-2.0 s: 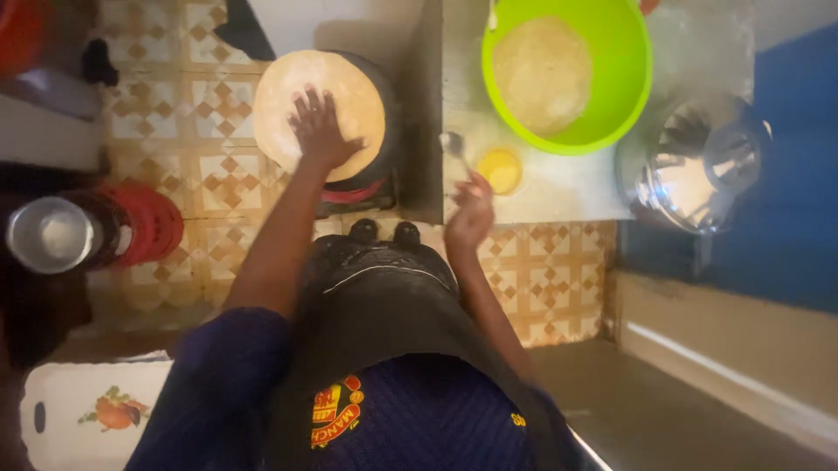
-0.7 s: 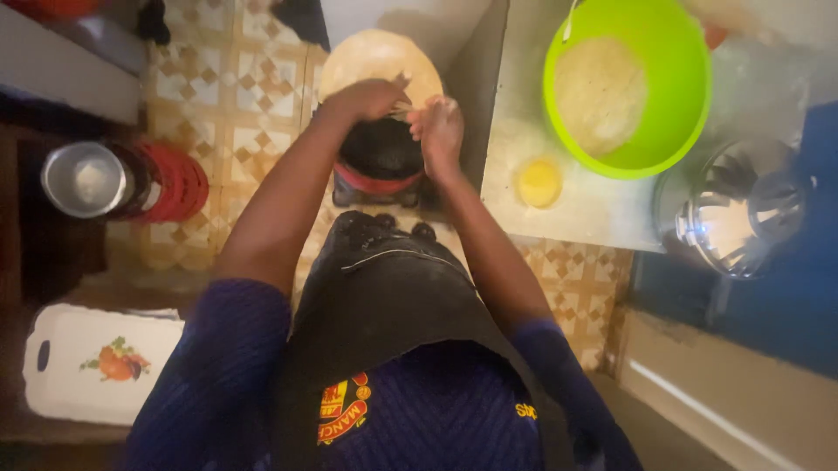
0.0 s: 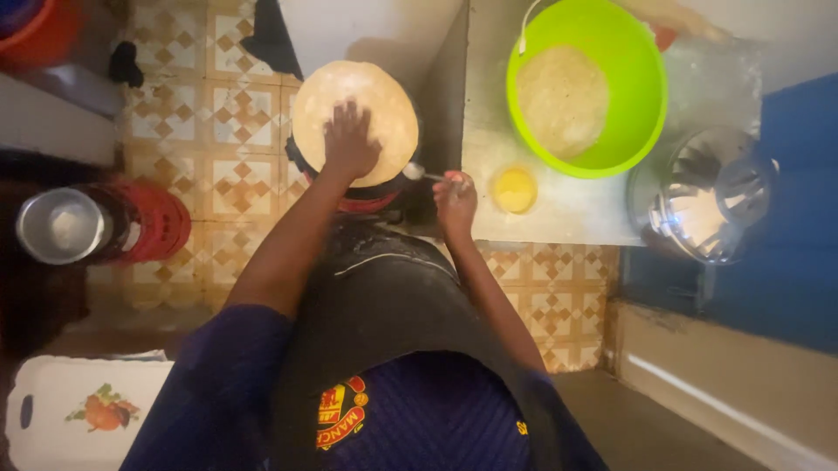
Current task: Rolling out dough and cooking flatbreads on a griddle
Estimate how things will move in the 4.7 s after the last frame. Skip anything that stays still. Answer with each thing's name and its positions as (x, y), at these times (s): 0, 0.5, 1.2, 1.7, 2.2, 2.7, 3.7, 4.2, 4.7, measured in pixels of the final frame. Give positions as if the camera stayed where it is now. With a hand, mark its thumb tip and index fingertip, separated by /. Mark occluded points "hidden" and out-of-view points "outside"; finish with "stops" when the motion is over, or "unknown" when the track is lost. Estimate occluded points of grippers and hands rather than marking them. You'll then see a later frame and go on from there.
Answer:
metal spoon: (426, 174) (344, 148) (520, 198) (511, 197) stops
stack of round flatbreads: (355, 123) (326, 112) (357, 125) (360, 128) (349, 120) (340, 139) (345, 130) (334, 129) (354, 127)
left hand: (376, 139)/(364, 108) (291, 130)/(317, 123) (391, 148)/(373, 106) (388, 159)/(377, 104) (263, 273)/(269, 271) (277, 371)/(278, 370) (161, 323)/(161, 318) (221, 336)/(217, 330) (241, 341)/(237, 337)
right hand: (459, 175)/(447, 174) (328, 182)/(334, 180) (534, 236)/(529, 223) (513, 246)/(519, 242) (349, 145)/(344, 108) (326, 157)/(317, 125) (320, 122)/(334, 93) (315, 151)/(299, 119) (322, 123)/(324, 92)

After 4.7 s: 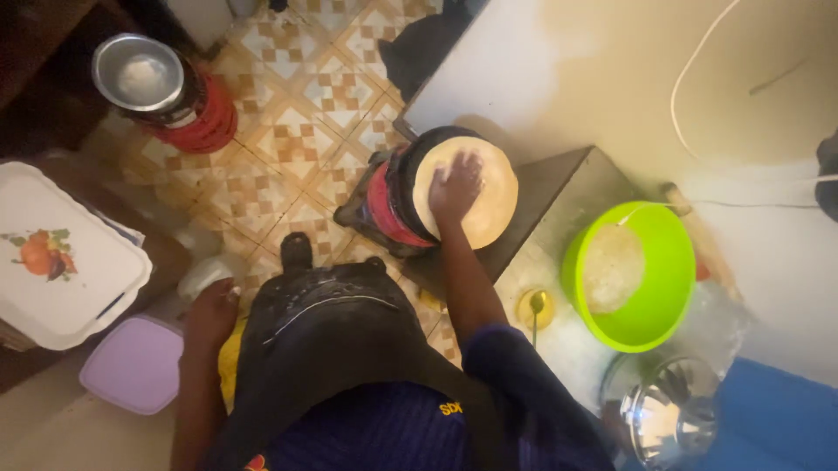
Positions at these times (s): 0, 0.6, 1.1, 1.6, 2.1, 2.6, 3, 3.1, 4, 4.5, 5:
metal spoon: (536, 318) (536, 318) (536, 318) (536, 318) (536, 318) (536, 318) (539, 318) (542, 316) (549, 330) (511, 238) (446, 195)
stack of round flatbreads: (465, 191) (450, 190) (455, 188) (456, 189) (455, 183) (460, 183) (469, 190) (464, 186) (450, 183) (442, 183) (436, 158)
left hand: (238, 285)/(233, 277) (240, 291)/(236, 283) (238, 297)/(234, 288) (241, 300)/(231, 290) (234, 301)/(234, 298) (312, 246)/(309, 239) (471, 212)/(478, 192) (477, 207)/(480, 178) (441, 206)/(444, 176) (437, 202)/(446, 166) (416, 145)/(434, 147)
right hand: (436, 167)/(458, 149) (422, 176)/(433, 151) (433, 180)/(450, 158) (441, 163)/(470, 153) (436, 169)/(463, 155) (510, 277)/(537, 274) (538, 333)/(530, 343) (536, 333)/(528, 344) (524, 354)/(536, 347) (509, 262)/(502, 258) (434, 222)/(434, 227)

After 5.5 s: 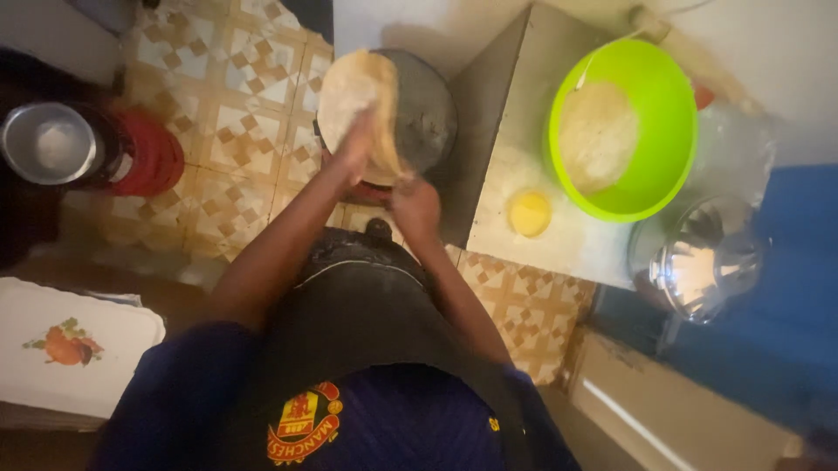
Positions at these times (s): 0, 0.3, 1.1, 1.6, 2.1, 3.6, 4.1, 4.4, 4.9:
metal spoon: (402, 173) (462, 167) (421, 150) (402, 134) (403, 205) hidden (394, 165) (436, 162) (527, 227)
stack of round flatbreads: (359, 115) (385, 117) (368, 116) (386, 101) (390, 121) (390, 121) (390, 121) (390, 121) (383, 116)
left hand: (367, 114)/(370, 112) (403, 158)/(385, 101) (367, 107)/(382, 102) (333, 100)/(379, 82) (89, 227)/(94, 201) (251, 217)/(255, 206) (274, 195)/(278, 186) (340, 194)/(344, 178) (402, 158)/(400, 112)
right hand: (395, 187)/(401, 194) (472, 192)/(463, 190) (416, 153)/(418, 170) (404, 184)/(411, 160) (425, 216)/(415, 217) (447, 154)/(448, 166) (402, 191)/(407, 201) (443, 191)/(436, 192) (520, 262)/(523, 250)

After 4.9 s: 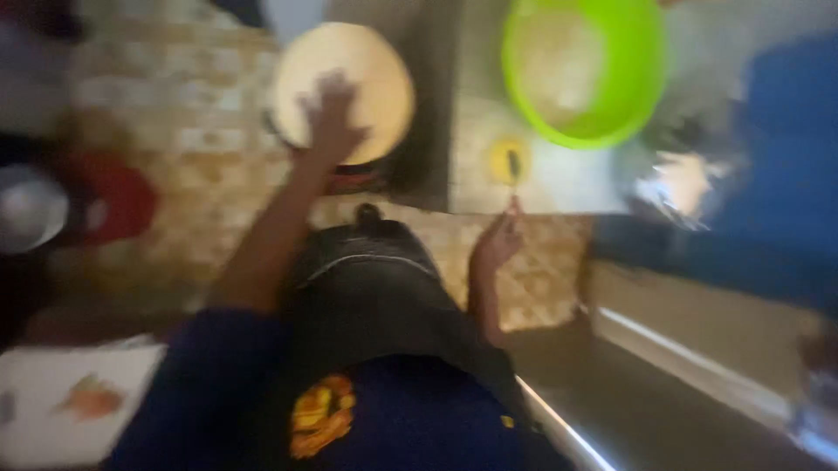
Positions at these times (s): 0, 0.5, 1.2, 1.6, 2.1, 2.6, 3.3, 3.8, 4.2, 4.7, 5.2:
metal spoon: (513, 175) (518, 173) (439, 106) (422, 116) hidden hidden (529, 173) (516, 171) (528, 170) (447, 103) (408, 50)
stack of round flatbreads: (343, 93) (330, 97) (329, 101) (329, 101) (319, 85) (349, 82) (353, 87) (340, 93) stops
left hand: (372, 133)/(359, 85) (359, 140)/(342, 85) (293, 199)/(297, 192) (288, 193)/(293, 191) (307, 101)/(320, 95) (374, 88)/(375, 84) (382, 120)/(356, 74) (365, 129)/(348, 74) (330, 115)/(326, 105) (318, 206)/(319, 213) (327, 219)/(311, 230)
right hand: (513, 212)/(514, 200) (541, 196)/(539, 197) (472, 126)/(465, 122) (450, 114)/(442, 114) (337, 146)/(335, 141) (385, 141)/(385, 134) (550, 208)/(544, 195) (542, 198)/(538, 188) (550, 200)/(548, 192) (483, 126)/(474, 114) (426, 70)/(422, 51)

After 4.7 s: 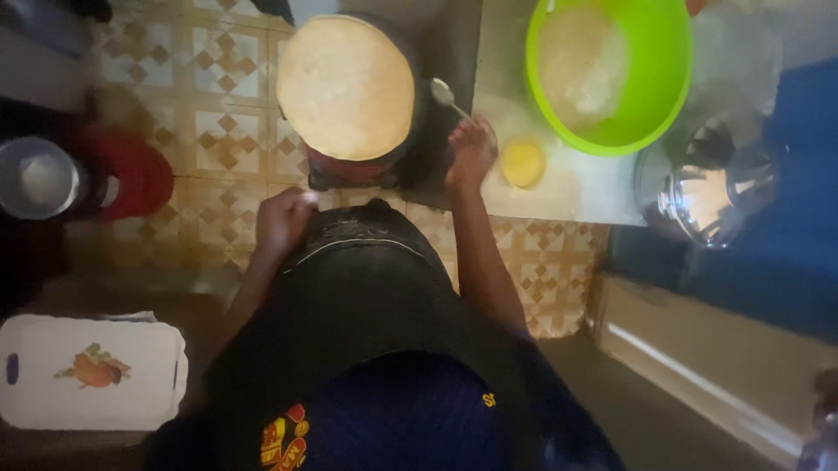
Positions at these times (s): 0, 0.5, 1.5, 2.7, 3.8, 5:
metal spoon: (452, 102) (412, 46) (332, 118) (523, 171) stops
stack of round flatbreads: (344, 88) (344, 88) (315, 83) (360, 80) (360, 70) (355, 89)
left hand: (312, 199)/(314, 206) (322, 212)/(305, 223) (283, 104)/(305, 98) (347, 104)/(362, 60) (232, 254)/(241, 279) (279, 247)/(284, 253)
right hand: (487, 128)/(479, 115) (427, 67)/(424, 48) (329, 158)/(326, 169) (489, 216)/(522, 217) (321, 86)/(326, 52) (620, 13)/(620, 13)

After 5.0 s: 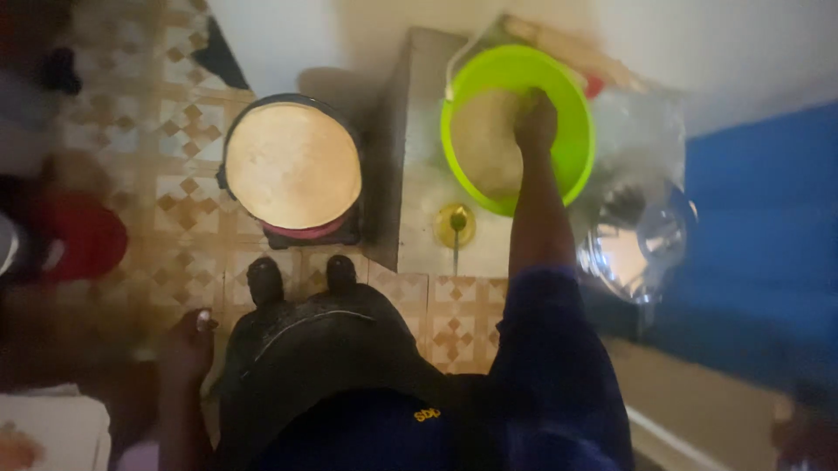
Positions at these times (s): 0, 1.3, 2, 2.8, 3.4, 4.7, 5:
stack of round flatbreads: (293, 165) (293, 165) (293, 165) (286, 156) (309, 158) (291, 159) (285, 154)
single pale round flatbread: (491, 141) (357, 224) (282, 155) (276, 151) (300, 155) (277, 159) (270, 154)
left hand: (204, 312)/(213, 318) (322, 262)/(321, 220) (243, 157)/(230, 131) (143, 258)/(129, 250) (170, 382)/(169, 380) (217, 410)/(214, 408) (214, 417)/(215, 415)
right hand: (530, 98)/(531, 98) (399, 194)/(412, 187) (346, 150)/(347, 147) (266, 159)/(274, 124) (275, 175)/(275, 152) (255, 171)/(239, 138) (243, 164)/(231, 128)

